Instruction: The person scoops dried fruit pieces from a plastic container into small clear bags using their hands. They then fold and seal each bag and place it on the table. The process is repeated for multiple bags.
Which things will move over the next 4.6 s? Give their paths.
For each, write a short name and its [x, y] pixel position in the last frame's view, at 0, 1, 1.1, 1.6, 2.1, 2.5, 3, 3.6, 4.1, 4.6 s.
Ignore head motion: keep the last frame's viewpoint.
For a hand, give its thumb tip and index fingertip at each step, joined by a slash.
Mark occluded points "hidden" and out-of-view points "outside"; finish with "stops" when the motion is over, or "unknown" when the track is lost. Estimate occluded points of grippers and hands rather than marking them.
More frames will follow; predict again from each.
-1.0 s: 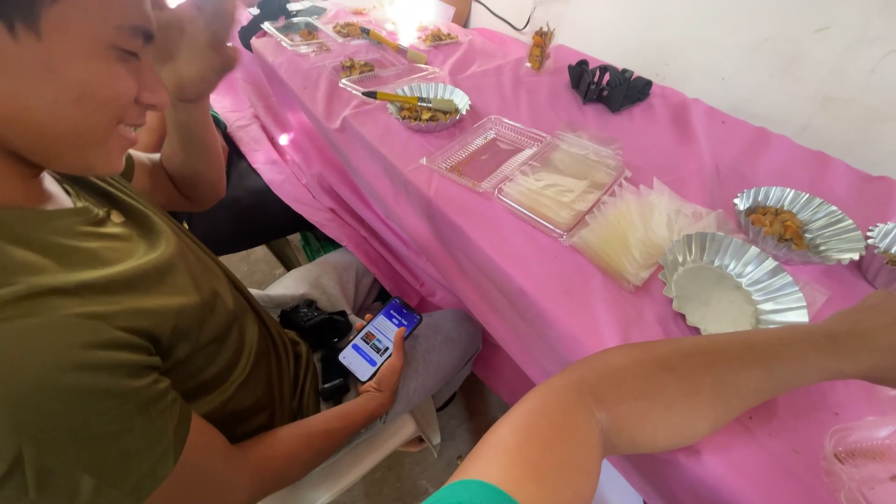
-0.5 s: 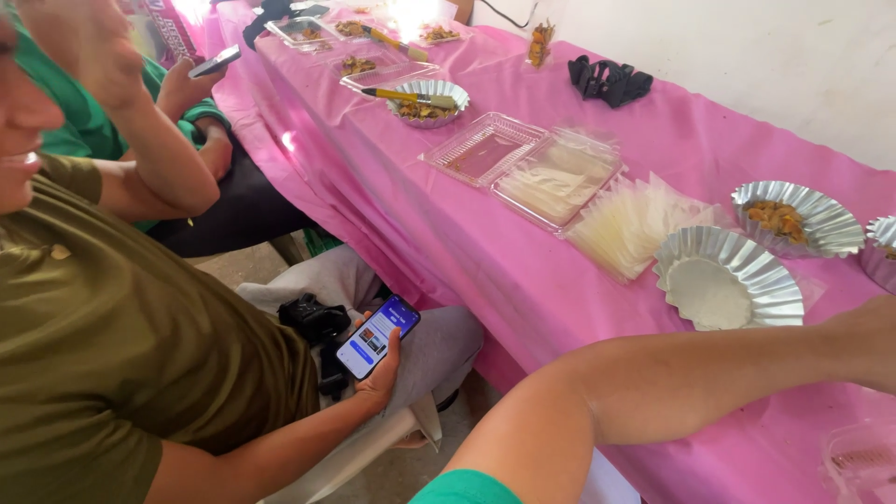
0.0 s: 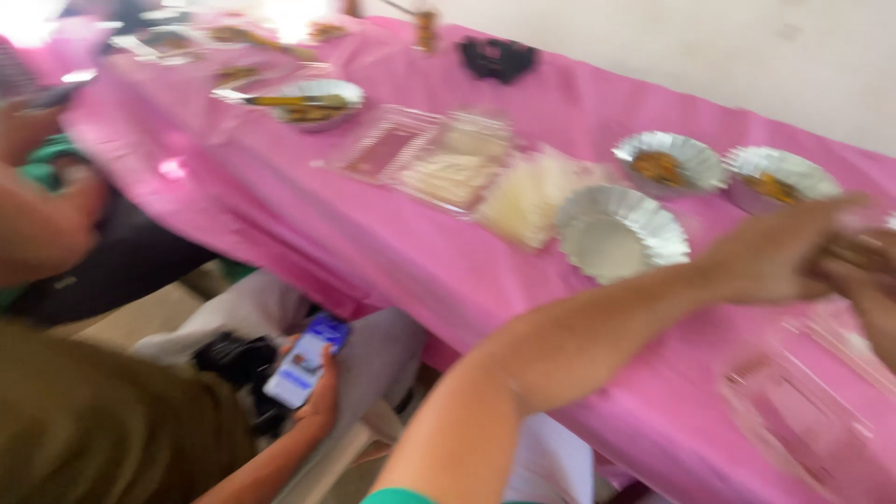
small clear bag of dried fruit pieces: [848, 255] outside outside [873, 257] [848, 256] [850, 245] [850, 261] [848, 273] [864, 279] [860, 285]
left hand: [843, 290]/[876, 199] [818, 258]/[830, 234] [813, 262]/[831, 243] [863, 228]/[873, 216] [874, 224]/[892, 223] [877, 217]/[892, 216] [895, 241]/[895, 214] [884, 238]/[895, 233] [880, 249]/[887, 246] [891, 260]/[887, 264]
right hand: [818, 261]/[824, 229] outside outside outside [868, 274]/[855, 253] [869, 272]/[870, 241] outside [880, 267]/outside [890, 264]/outside [884, 265]/[885, 271]

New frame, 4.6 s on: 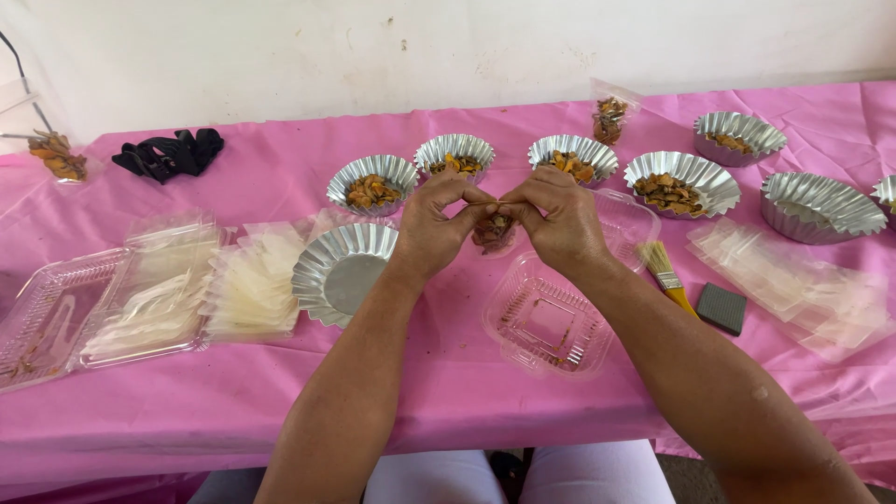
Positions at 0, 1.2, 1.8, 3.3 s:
small clear bag of dried fruit pieces: [493, 227] [495, 214] [545, 151] [509, 112]
left hand: [494, 203]/[492, 207] [475, 179]/[479, 184] [505, 224]/[507, 210] [468, 197]/[474, 190]
right hand: [499, 204]/[501, 209] [522, 175]/[526, 174] [594, 133]/[590, 139] [547, 70]/[546, 76]

